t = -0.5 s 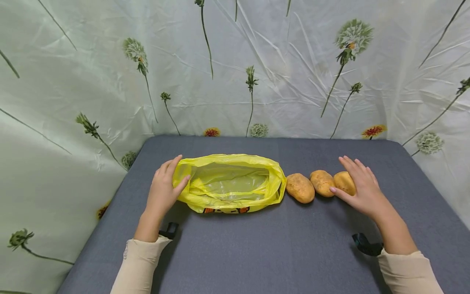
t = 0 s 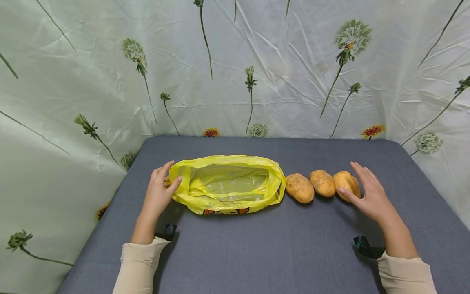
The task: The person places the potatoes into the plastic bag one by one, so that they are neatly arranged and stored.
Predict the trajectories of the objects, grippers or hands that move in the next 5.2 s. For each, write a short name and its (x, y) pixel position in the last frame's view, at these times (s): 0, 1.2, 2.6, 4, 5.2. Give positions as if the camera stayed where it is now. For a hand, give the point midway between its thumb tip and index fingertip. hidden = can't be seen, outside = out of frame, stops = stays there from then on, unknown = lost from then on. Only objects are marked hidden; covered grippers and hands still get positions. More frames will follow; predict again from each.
yellow-brown potato: (347, 185) (346, 185) (341, 174) (272, 167) (231, 177)
right hand: (345, 176) (349, 185) (345, 175) (274, 169) (229, 179)

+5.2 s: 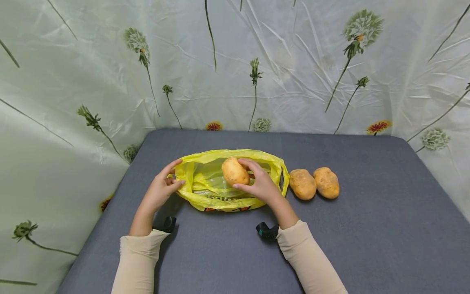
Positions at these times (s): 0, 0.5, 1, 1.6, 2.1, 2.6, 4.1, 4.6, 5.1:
yellow-brown potato: (235, 172) (221, 176) (212, 178) stops
right hand: (233, 174) (219, 177) (210, 179) (206, 180) (207, 178) (210, 177) (256, 168) (276, 166) (296, 167)

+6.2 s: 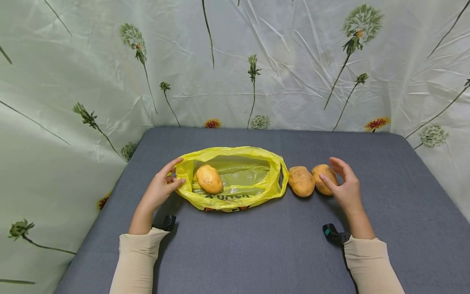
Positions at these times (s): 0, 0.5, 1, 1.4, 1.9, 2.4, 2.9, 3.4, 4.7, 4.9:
yellow-brown potato: (325, 180) (325, 180) (325, 179) (326, 179) (328, 176) (330, 172) (325, 169) (308, 167) (252, 166) (246, 167)
right hand: (326, 168) (326, 172) (326, 174) (327, 174) (332, 172) (334, 168) (329, 165) (312, 165) (252, 164) (245, 166)

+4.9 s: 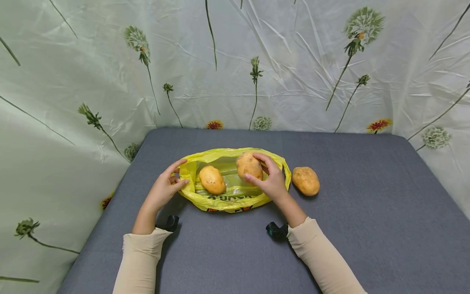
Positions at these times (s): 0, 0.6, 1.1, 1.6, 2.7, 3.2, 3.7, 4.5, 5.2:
yellow-brown potato: (249, 167) (240, 170) (235, 175) stops
right hand: (248, 166) (236, 168) (231, 170) (228, 171) (239, 169) (248, 169) (257, 168) (285, 166) (305, 169)

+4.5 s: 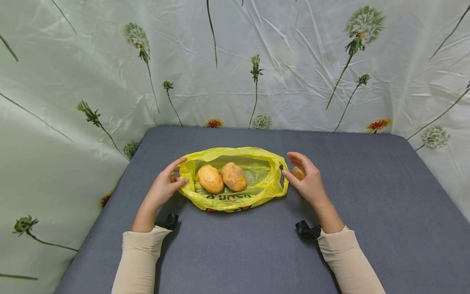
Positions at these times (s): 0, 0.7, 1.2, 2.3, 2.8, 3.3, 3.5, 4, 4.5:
yellow-brown potato: (301, 176) (301, 176) (305, 180) (306, 178) (306, 175) (303, 173) (301, 172) (293, 172) (284, 173)
right hand: (285, 165) (305, 168) (307, 172) (308, 173) (308, 170) (306, 169) (304, 169) (296, 169) (286, 172)

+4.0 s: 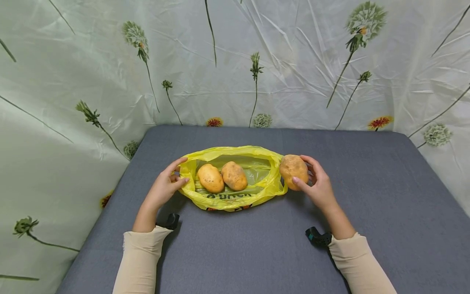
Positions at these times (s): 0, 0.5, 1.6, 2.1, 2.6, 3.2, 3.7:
yellow-brown potato: (294, 171) (284, 173) (254, 167) (253, 167) (255, 169) stops
right hand: (297, 168) (286, 171) (254, 164) (251, 162) (253, 164) stops

